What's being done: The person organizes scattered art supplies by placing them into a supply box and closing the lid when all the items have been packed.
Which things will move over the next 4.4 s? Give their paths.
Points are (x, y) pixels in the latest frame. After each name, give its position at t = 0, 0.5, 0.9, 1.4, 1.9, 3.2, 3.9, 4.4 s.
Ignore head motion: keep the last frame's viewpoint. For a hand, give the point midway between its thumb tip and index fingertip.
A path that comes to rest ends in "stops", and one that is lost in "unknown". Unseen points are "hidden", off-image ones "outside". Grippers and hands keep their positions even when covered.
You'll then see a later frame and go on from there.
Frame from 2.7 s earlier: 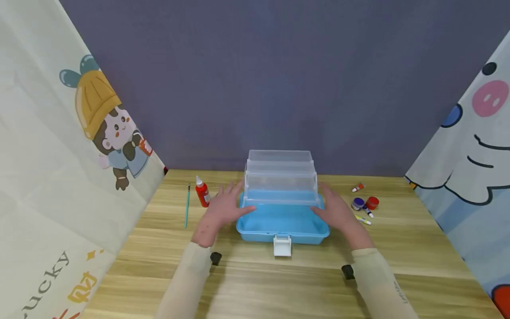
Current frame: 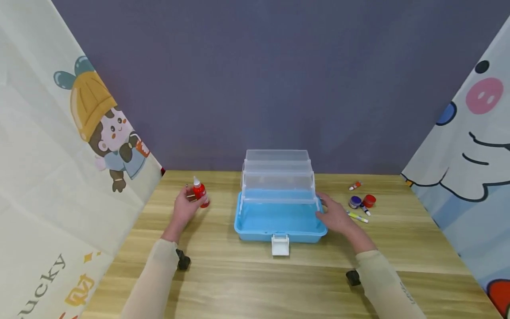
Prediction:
red paint bottle with white nozzle: (200, 192) (202, 193) (205, 192) (214, 185) (227, 183) (269, 206) (282, 211) (283, 213)
left hand: (200, 193) (204, 195) (206, 195) (214, 187) (228, 187) (265, 209) (279, 215) (279, 216)

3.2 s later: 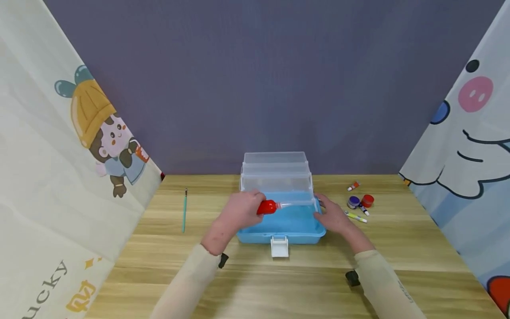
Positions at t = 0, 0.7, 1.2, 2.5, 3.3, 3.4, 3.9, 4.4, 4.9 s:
red paint bottle with white nozzle: (268, 207) (281, 213) (282, 214) (275, 231) stops
left hand: (264, 211) (277, 216) (278, 217) (255, 206) (241, 206) (241, 205) (241, 203) (241, 203) (238, 205)

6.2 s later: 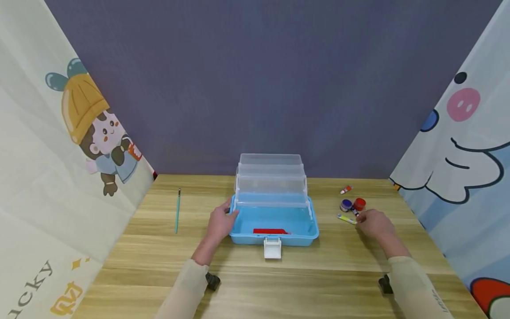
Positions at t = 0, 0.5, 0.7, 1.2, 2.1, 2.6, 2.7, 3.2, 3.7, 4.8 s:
yellow paint tube: (347, 220) (348, 220) (348, 220) (346, 222) (327, 205) (315, 198) (312, 196) (294, 188) (282, 187) (276, 197)
right hand: (361, 225) (360, 226) (359, 227) (358, 228) (340, 212) (326, 204) (323, 201) (306, 193) (293, 189) (295, 187)

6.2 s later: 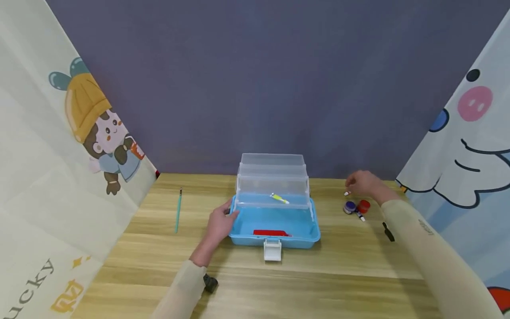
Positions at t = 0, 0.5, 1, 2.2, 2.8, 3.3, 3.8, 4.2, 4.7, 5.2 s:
orange paint tube: (348, 192) (348, 193) (350, 193) (345, 184) (327, 188) (308, 189) (295, 179) (289, 174) stops
right hand: (350, 188) (351, 195) (351, 196) (343, 188) (327, 192) (309, 193) (294, 185) (286, 180) (296, 178) (301, 177)

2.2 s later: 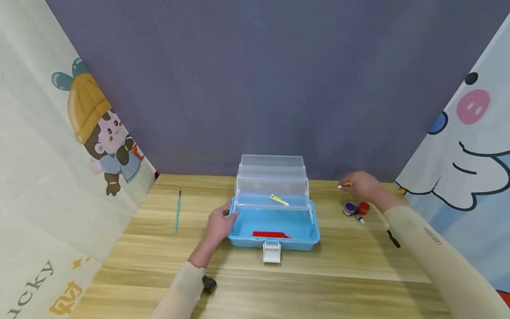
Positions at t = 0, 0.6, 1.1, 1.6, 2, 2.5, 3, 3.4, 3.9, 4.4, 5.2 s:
orange paint tube: (344, 186) (327, 190) (308, 191) (294, 182) (288, 176) (288, 179) (291, 178) (290, 179) (291, 184) (290, 179) (302, 180)
left hand: (236, 206) (237, 206) (236, 206) (240, 201) (241, 201) (239, 201) (239, 201) (239, 201) (239, 201) (242, 196) (242, 196)
right hand: (342, 190) (326, 194) (308, 195) (293, 186) (286, 181) (295, 180) (301, 179) (301, 182) (301, 186) (301, 180) (321, 173)

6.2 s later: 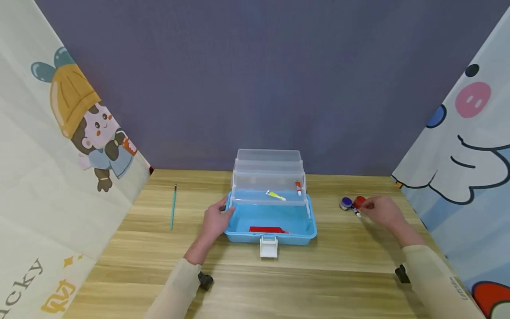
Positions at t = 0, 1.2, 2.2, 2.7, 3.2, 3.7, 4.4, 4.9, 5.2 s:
purple paint tube: (355, 211) (354, 210) (340, 203) (313, 194) (293, 186) (285, 184) (281, 183) (280, 191) (280, 191)
right hand: (365, 211) (364, 217) (350, 209) (322, 198) (303, 191) (294, 188) (292, 185) (307, 183) (320, 186)

